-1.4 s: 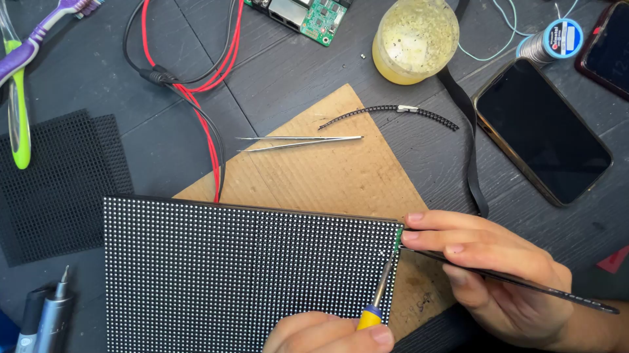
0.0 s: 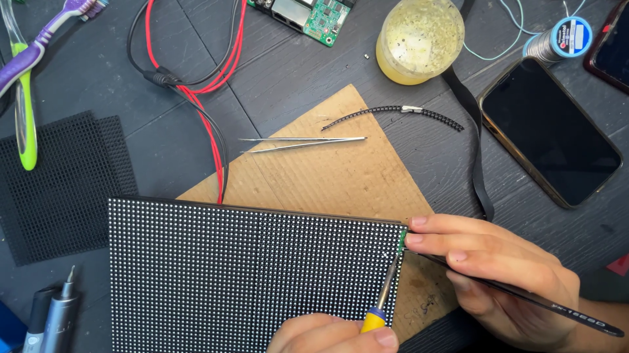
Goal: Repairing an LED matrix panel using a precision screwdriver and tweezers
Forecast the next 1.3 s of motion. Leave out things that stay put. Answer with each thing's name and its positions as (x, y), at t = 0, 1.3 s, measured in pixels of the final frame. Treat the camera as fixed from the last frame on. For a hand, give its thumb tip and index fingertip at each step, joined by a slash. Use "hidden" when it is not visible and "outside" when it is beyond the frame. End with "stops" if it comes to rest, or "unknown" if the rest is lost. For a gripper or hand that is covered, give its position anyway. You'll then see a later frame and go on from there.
black ESD tweezers: (521, 292) (516, 306)
right hand: (458, 276)/(450, 262) (467, 293)/(449, 265)

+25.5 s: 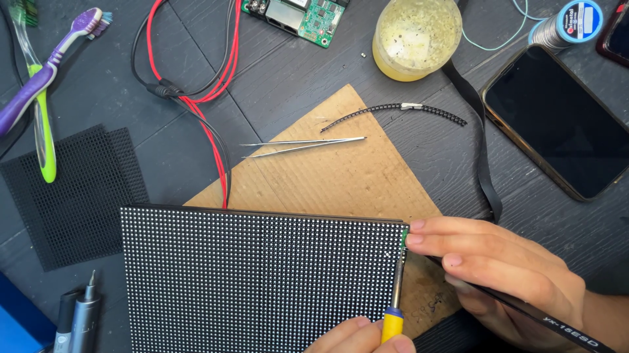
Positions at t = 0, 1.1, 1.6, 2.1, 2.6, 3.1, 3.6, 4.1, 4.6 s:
yellow and blue soldering iron: hidden hidden hidden (386, 335) outside outside outside outside outside
black ESD tweezers: (516, 304) (518, 305) (519, 304) (537, 309) outside outside outside outside outside
right hand: (468, 289)/(452, 265) (466, 291)/(453, 266) (470, 291)/(455, 267) (476, 289)/(471, 270) outside/(495, 339) outside outside outside outside

